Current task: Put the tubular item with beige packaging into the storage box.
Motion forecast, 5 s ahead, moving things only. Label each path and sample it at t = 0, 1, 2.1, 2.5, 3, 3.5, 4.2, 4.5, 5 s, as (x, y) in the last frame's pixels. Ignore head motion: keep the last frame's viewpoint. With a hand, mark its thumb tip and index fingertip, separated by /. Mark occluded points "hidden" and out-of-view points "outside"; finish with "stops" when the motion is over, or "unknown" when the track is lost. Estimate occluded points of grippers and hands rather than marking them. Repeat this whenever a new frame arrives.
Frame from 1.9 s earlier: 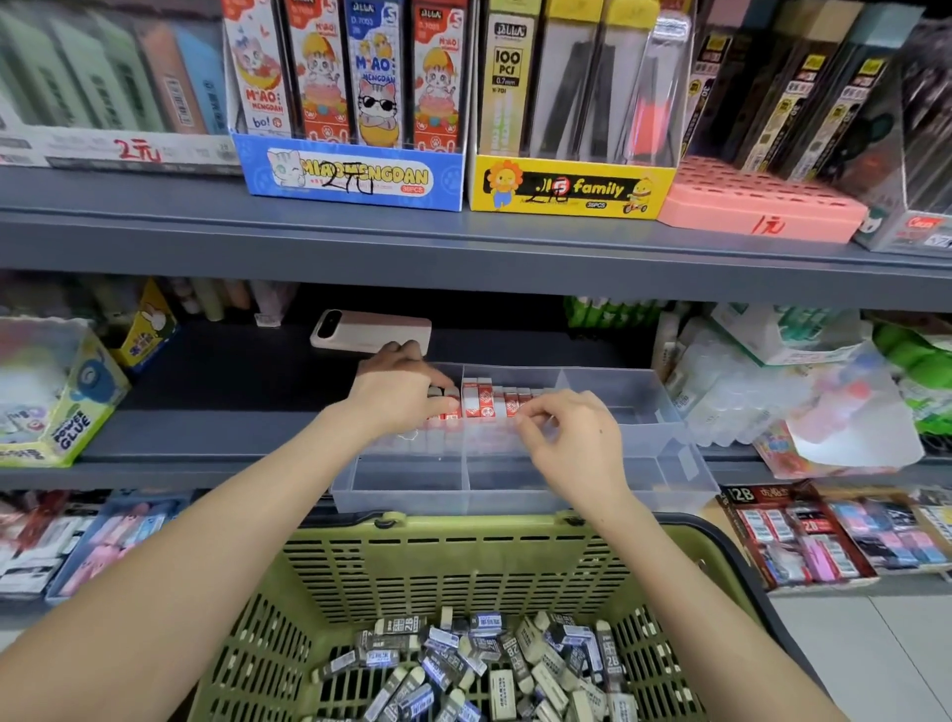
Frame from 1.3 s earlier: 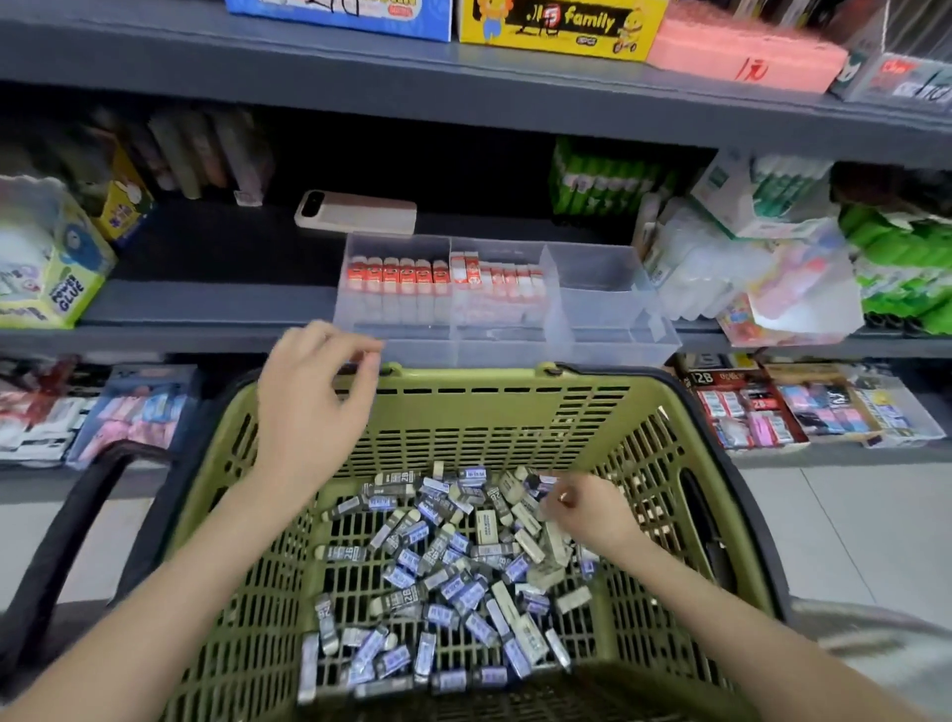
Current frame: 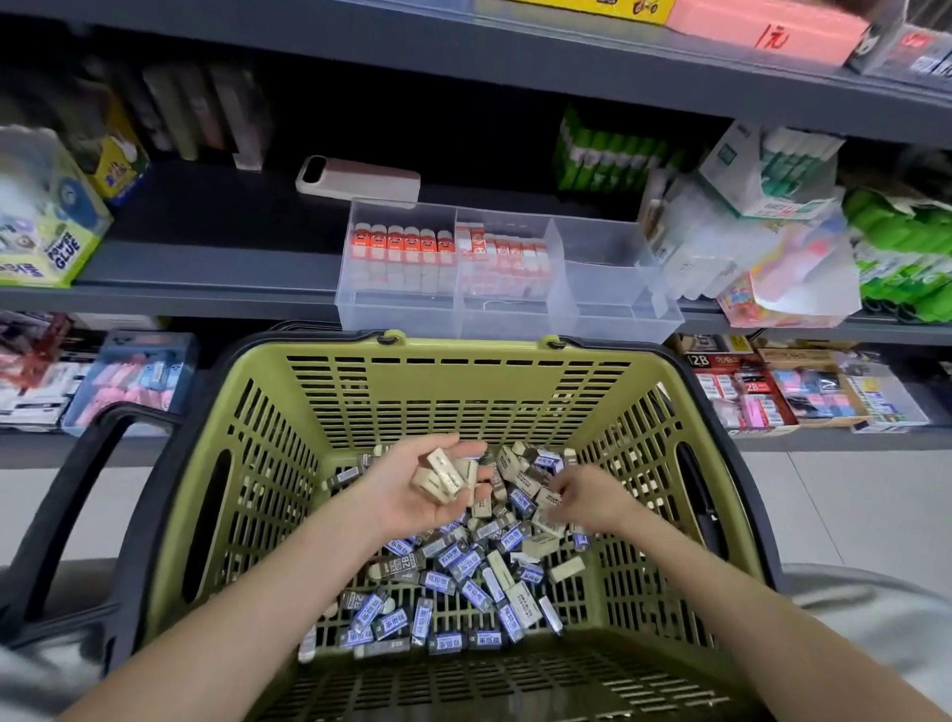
clear plastic storage box: (503, 277) (503, 277) (503, 277) (480, 270) (424, 261) stops
beige eraser: hidden hidden (573, 277) (541, 276) (551, 219) (492, 276) (498, 255) stops
beige eraser: hidden hidden (421, 349) (399, 271) (394, 222) (422, 226) (517, 189) (500, 249) (497, 244)
beige eraser: hidden hidden (382, 362) (354, 281) (351, 227) (385, 228) (402, 230) stops
beige eraser: hidden hidden (389, 394) (365, 318) (363, 268) (391, 267) (404, 271) stops
left hand: (464, 448)/(490, 456) (464, 459)/(480, 470) (416, 327)/(450, 330) (390, 244)/(424, 250) (386, 197)/(421, 196) (414, 200)/(450, 205) (428, 207)/(465, 206) (422, 209)/(461, 206) (428, 209)/(468, 212)
right hand: (540, 515)/(545, 489) (529, 546)/(549, 528) (560, 277)/(567, 294) (527, 275)/(537, 305) (528, 223)/(555, 218) (501, 248)/(490, 262) (524, 186)/(525, 182) (496, 242)/(495, 241) (477, 183)/(470, 187)

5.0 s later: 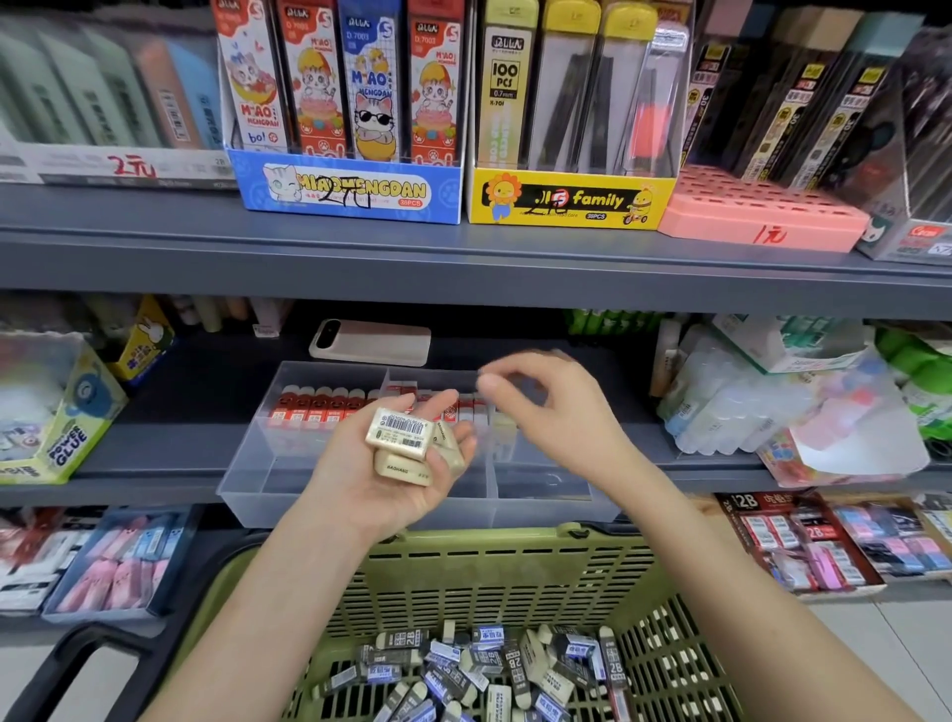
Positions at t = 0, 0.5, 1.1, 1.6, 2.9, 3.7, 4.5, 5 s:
beige eraser: (399, 432) (519, 363) (506, 404) hidden hidden (503, 401) stops
beige eraser: hidden (412, 445) (411, 444) (433, 453) (439, 443) (542, 428) (533, 436) (527, 440)
beige eraser: (403, 467) (403, 467) (401, 466) (418, 475) (428, 467) (423, 465) (486, 427) (529, 417)
left hand: (428, 402)/(471, 399) (426, 400)/(463, 404) (424, 404)/(460, 402) (464, 416)/(481, 416) (440, 410)/(473, 421) (439, 414)/(467, 431) (505, 432)/(483, 401) (490, 507)/(483, 454)
right hand: (478, 374)/(472, 372) (526, 364)/(532, 353) (514, 398)/(497, 392) (452, 437)/(454, 434) (440, 452)/(437, 435) (541, 417)/(541, 412) (504, 412)/(489, 416) (537, 405)/(528, 415)

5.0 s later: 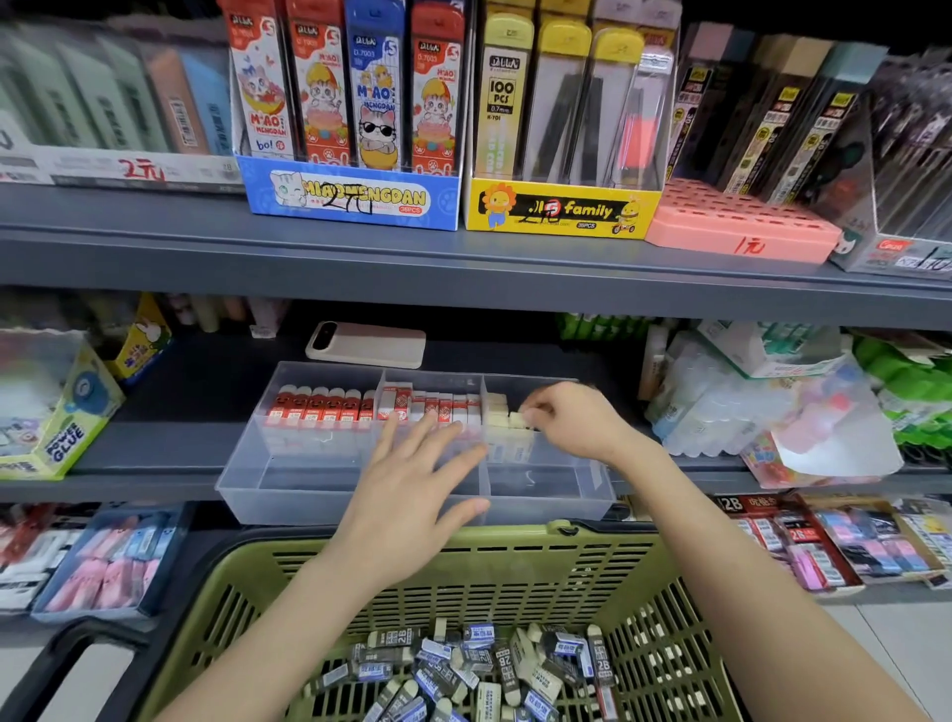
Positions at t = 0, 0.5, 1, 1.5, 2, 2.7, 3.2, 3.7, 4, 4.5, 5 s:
left hand: (482, 505)/(477, 454) (487, 483)/(484, 434) (397, 579)/(403, 556) (442, 667)/(454, 645) (421, 686)/(425, 679) (450, 682)/(443, 684) (412, 719)/(415, 698) (449, 673)/(453, 715) outside outside outside/(455, 716)
right hand: (529, 407)/(520, 416) (552, 436)/(539, 428) (516, 645)/(535, 691) outside (522, 673)/(557, 674) (413, 719)/(418, 715) outside/(476, 671) outside outside outside outside

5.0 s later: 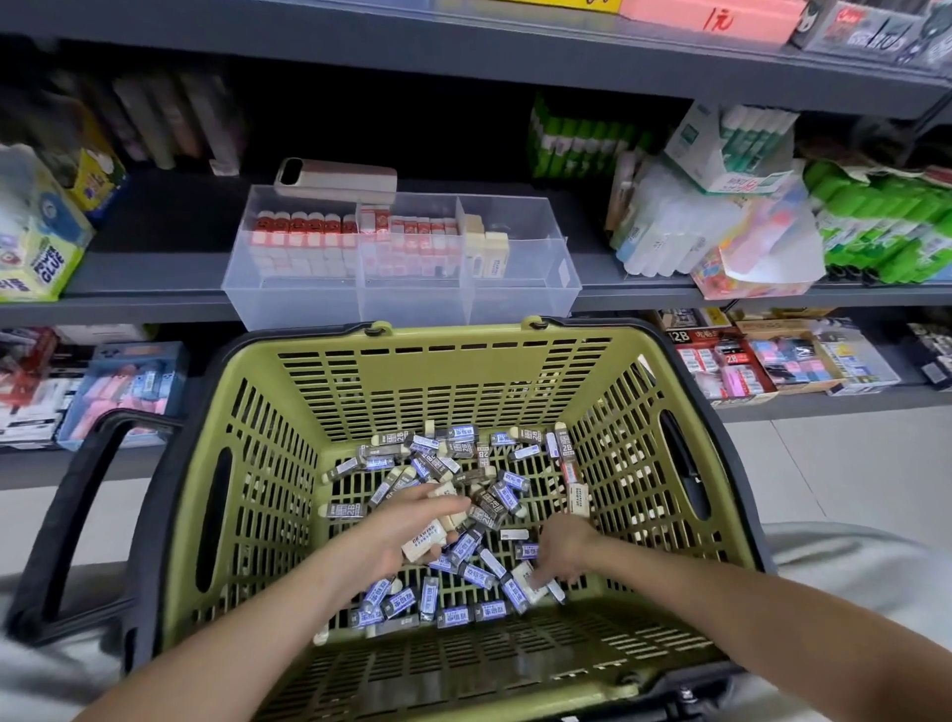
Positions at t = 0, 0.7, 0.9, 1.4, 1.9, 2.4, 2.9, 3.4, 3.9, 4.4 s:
beige eraser: hidden hidden hidden hidden hidden hidden (506, 433) (530, 290) (496, 221) (494, 221)
beige eraser: hidden hidden hidden hidden hidden hidden (489, 463) (465, 342) (433, 229) (450, 208)
beige eraser: hidden (494, 591) (483, 529) (471, 470) (466, 462) (446, 456) (451, 426) (414, 309) (381, 195) (397, 179)
beige eraser: hidden hidden hidden (466, 515) (463, 506) (450, 496) (456, 471) (434, 358) (404, 244) (417, 225)
beige eraser: (424, 540) (417, 555) (415, 563) (433, 533) (431, 527) (421, 520) (422, 499) (404, 397) (378, 286) (392, 264)
left hand: (475, 507)/(448, 485) (470, 535)/(461, 507) (475, 546)/(470, 528) (490, 492)/(457, 477) (484, 479)/(454, 468) (464, 480)/(471, 484) (471, 452)/(488, 452) (441, 339)/(465, 337) (408, 223)/(430, 221) (423, 202)/(446, 205)
right hand: (526, 579)/(546, 566) (497, 605)/(496, 581) (481, 538)/(477, 529) (537, 547)/(562, 478) (540, 537)/(519, 497) (513, 508)/(520, 486) (496, 448)/(513, 424) (531, 281)/(536, 263) (501, 213)/(493, 214) (442, 207)/(453, 235)

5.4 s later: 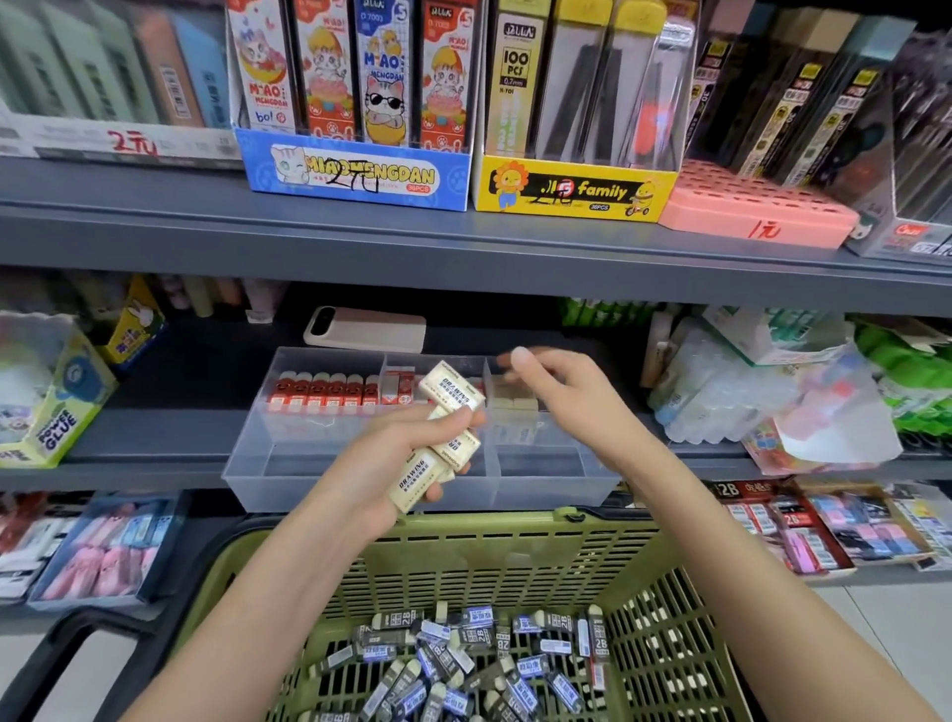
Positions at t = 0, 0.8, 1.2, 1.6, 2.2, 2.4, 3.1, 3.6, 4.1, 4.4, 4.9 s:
beige eraser: (451, 389) (553, 402) (548, 423) stops
beige eraser: (458, 445) (457, 438) (456, 434) (485, 432) (550, 404) stops
beige eraser: (418, 479) (417, 481) (420, 479) (451, 483) (431, 469) (436, 465) (574, 365) (545, 393) stops
beige eraser: hidden hidden hidden hidden (464, 458) (464, 448) (443, 428) (457, 424) (480, 406) (543, 392) (549, 377)
beige eraser: hidden hidden hidden hidden hidden hidden (433, 446) (441, 442) (465, 432) (487, 431) (483, 424)
left hand: (476, 420)/(492, 417) (462, 396)/(482, 430) (456, 391)/(487, 430) (474, 390)/(517, 412) (468, 427)/(482, 414) (465, 421)/(481, 415) (444, 405)/(450, 395) (451, 411)/(475, 391) (481, 404)/(494, 384) (495, 416)/(512, 385) (481, 423)/(474, 406)
right hand: (507, 354)/(492, 367) (553, 392)/(550, 388) (544, 411)/(537, 406) (477, 433)/(479, 436) (551, 386)/(536, 392) (554, 377)/(540, 373) (580, 367)/(584, 350) (555, 374)/(539, 386) (481, 415)/(490, 424) (540, 400)/(544, 412) (555, 364)/(557, 358)

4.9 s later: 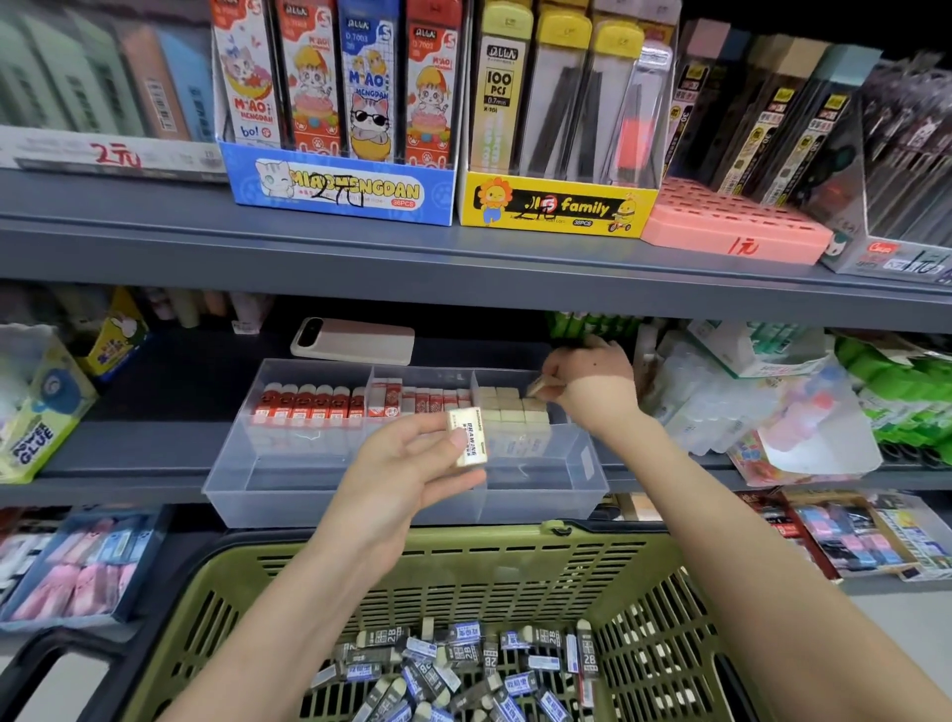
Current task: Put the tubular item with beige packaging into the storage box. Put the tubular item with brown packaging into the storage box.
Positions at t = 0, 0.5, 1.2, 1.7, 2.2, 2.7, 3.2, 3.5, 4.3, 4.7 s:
beige eraser: (469, 436) (477, 431) (589, 386) (563, 433) stops
brown-sleeved stick eraser: (586, 648) (586, 648) (586, 648) (586, 648) (586, 648) (530, 669) (466, 694) (422, 710) hidden hidden
left hand: (466, 435)/(459, 418) (474, 427)/(469, 405) (516, 432)/(521, 418) (495, 476)/(485, 465) (454, 498)/(447, 482) (369, 638)/(387, 622) (390, 677)/(409, 663) (445, 695)/(459, 678) outside outside
right hand: (541, 376)/(544, 370) (544, 374)/(528, 363) (590, 387)/(587, 360) (564, 403)/(551, 417) (569, 513)/(563, 519) (589, 659)/(591, 630) (543, 702)/(562, 715) (438, 707)/(423, 688) outside/(505, 714) outside

